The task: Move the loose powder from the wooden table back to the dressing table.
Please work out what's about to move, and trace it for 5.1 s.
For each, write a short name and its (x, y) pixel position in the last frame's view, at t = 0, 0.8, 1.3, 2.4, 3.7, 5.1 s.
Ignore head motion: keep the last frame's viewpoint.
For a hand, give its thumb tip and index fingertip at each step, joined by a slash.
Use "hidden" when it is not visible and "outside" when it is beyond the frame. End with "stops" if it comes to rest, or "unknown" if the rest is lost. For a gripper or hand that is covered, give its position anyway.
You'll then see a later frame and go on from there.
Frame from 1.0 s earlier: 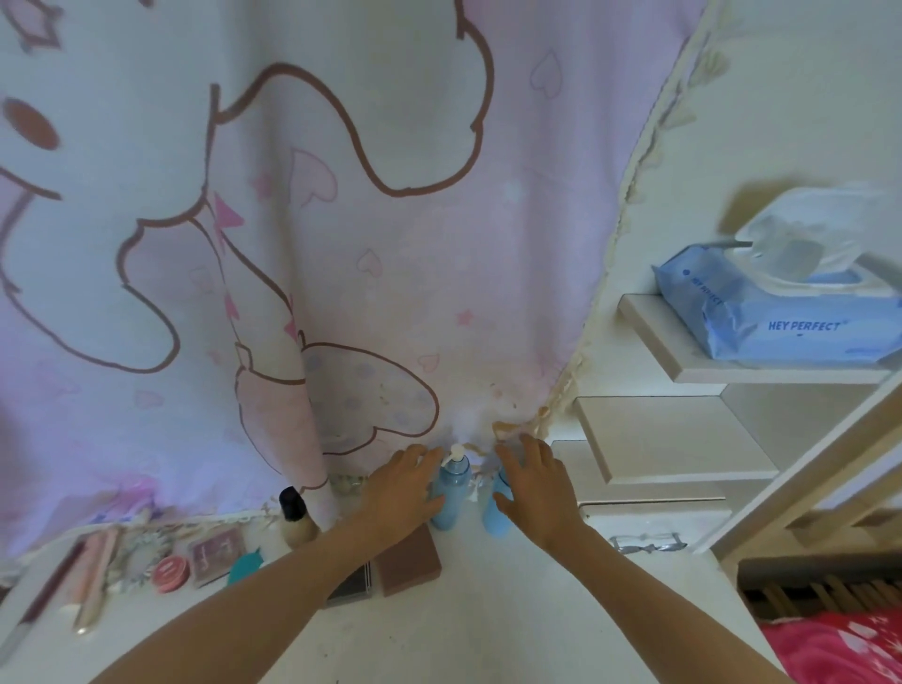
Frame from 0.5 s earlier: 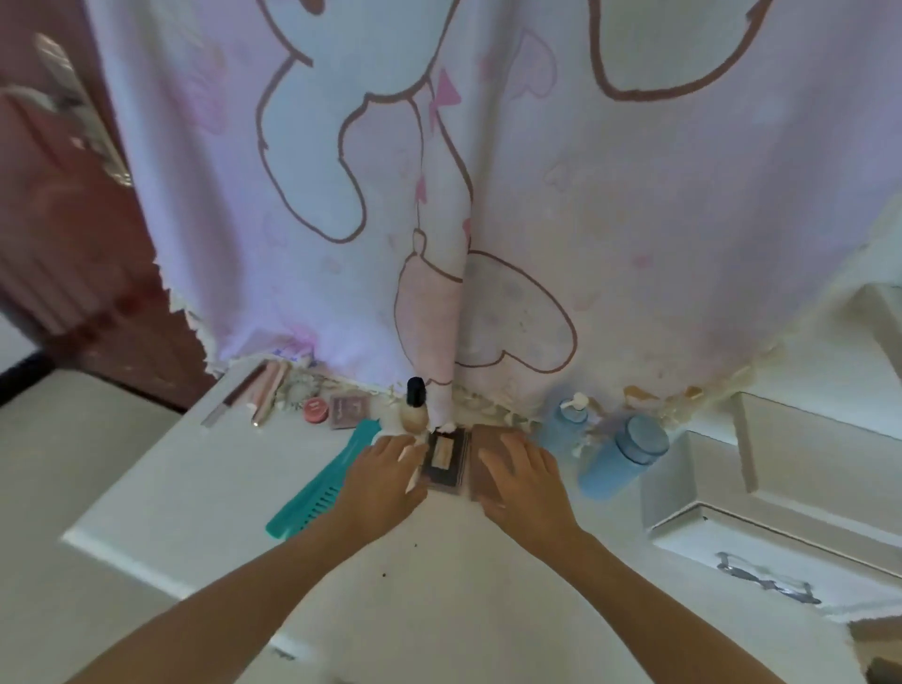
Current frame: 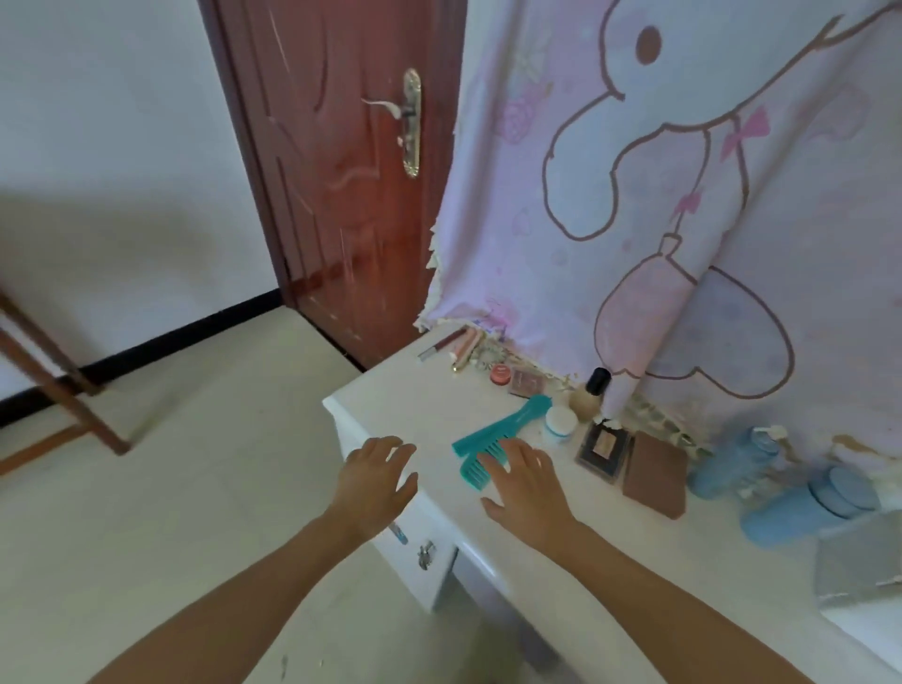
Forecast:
right hand: (490, 546)/(489, 488) outside outside outside outside outside

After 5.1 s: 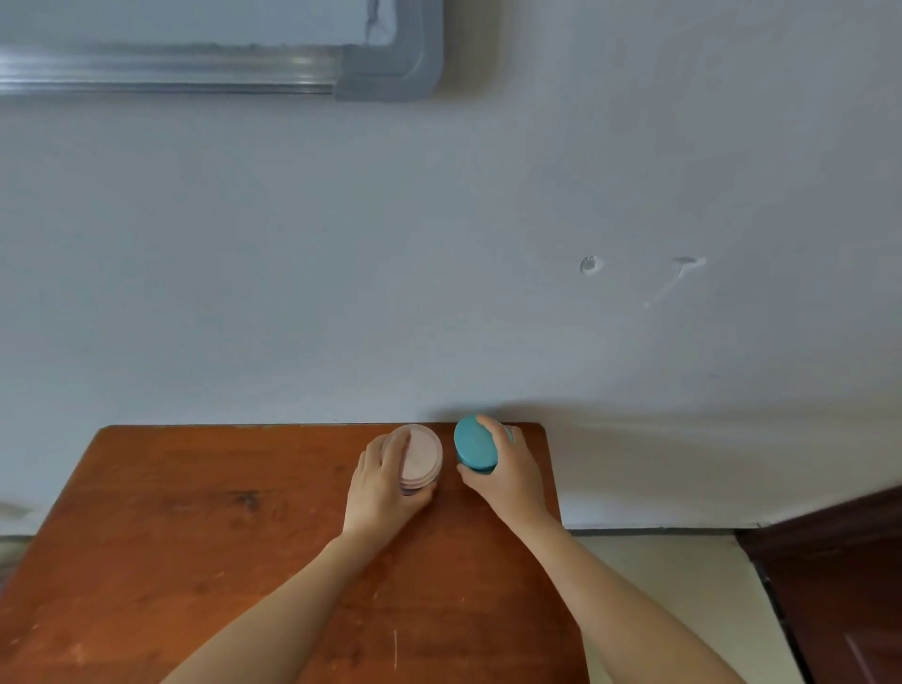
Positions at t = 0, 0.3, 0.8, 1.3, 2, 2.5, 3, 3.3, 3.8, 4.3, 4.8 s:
pink-lidded loose powder jar: (417, 457) (399, 492) (355, 550) outside hidden hidden hidden hidden hidden hidden hidden
teal-lidded round jar: (476, 443) (486, 473) (462, 580) outside hidden hidden hidden hidden hidden hidden hidden
left hand: (430, 485)/(406, 431) (414, 527)/(394, 465) (364, 589)/(359, 511) outside unknown
right hand: (456, 466)/(477, 416) (461, 500)/(484, 442) (425, 605)/(465, 537) outside unknown

